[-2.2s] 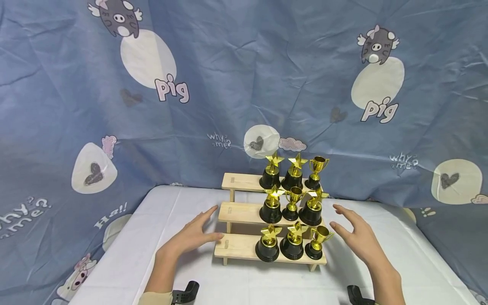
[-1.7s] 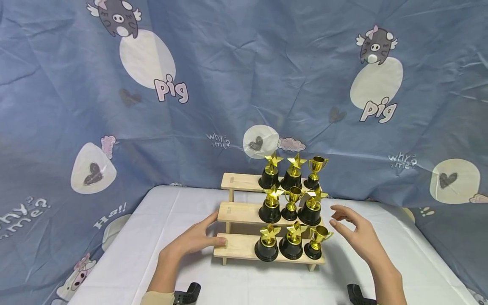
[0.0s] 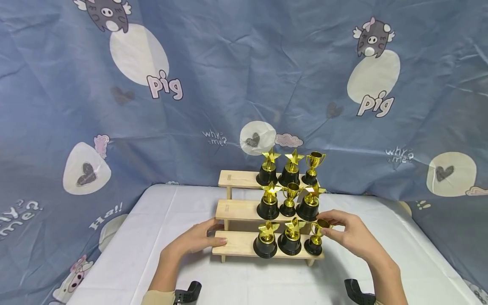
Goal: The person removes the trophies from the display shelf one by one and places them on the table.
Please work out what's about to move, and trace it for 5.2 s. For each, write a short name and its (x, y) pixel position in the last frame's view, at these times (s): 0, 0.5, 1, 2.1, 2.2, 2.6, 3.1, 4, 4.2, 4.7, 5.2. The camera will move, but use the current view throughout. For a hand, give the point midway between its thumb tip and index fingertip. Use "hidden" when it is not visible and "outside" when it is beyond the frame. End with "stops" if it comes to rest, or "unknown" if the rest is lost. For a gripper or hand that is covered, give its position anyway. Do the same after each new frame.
small gold cup trophy: (316, 238) (316, 238) (327, 234) (329, 207) (328, 206) (323, 201) (321, 203) (319, 199) stops
right hand: (312, 224) (314, 221) (324, 216) (327, 196) (327, 195) (323, 191) (321, 192) (326, 194) (328, 196) (327, 209) (314, 213)

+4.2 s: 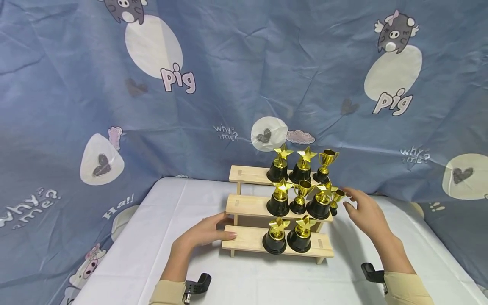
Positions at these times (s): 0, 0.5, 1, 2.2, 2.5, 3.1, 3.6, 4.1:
gold star trophy: (301, 235) (301, 235) (301, 235) (302, 235) (305, 235) (315, 233) (325, 233) (334, 232)
right hand: (339, 195) (339, 208) (326, 212) (298, 222) (303, 221) (315, 217) (325, 217) (331, 216)

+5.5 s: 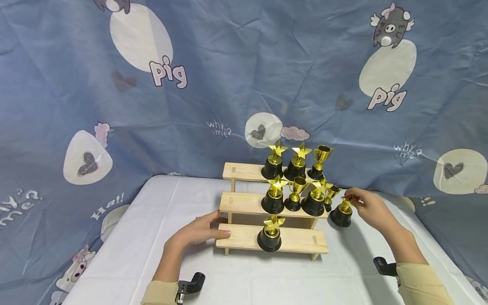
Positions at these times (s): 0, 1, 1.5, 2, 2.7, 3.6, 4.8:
gold star trophy: (344, 211) (347, 201) (346, 201) stops
right hand: (342, 199) (348, 189) (346, 190) (346, 193) (346, 192) (346, 192) (308, 205)

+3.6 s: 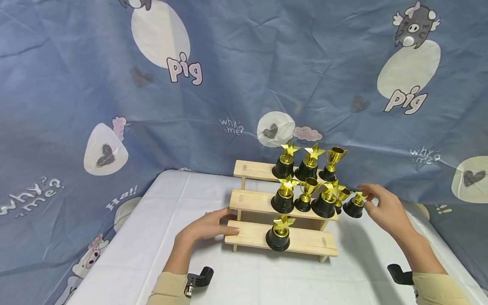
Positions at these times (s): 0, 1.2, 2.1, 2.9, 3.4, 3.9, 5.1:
gold star trophy: (280, 233) (280, 233) (280, 233) (281, 233) (283, 233) (293, 236) (327, 232)
right hand: (358, 195) (318, 206) (281, 216) (277, 221) (281, 220) (290, 221) (329, 215)

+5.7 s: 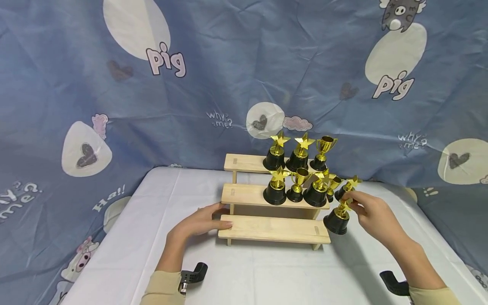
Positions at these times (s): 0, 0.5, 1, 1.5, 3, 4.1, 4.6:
gold star trophy: (339, 217) (354, 209) (363, 201) (368, 196) (371, 193) (382, 187) (382, 187)
right hand: (341, 202) (357, 198) (367, 190) (372, 186) (371, 183) (355, 170) (328, 175)

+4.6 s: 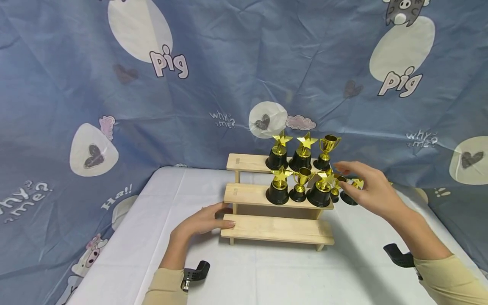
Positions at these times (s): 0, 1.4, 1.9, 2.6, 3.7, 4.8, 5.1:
gold star trophy: (321, 189) (324, 189) (334, 188) (348, 187) (343, 202) stops
right hand: (331, 175) (325, 176) (336, 175) (349, 174) (344, 190) (341, 195) (340, 193)

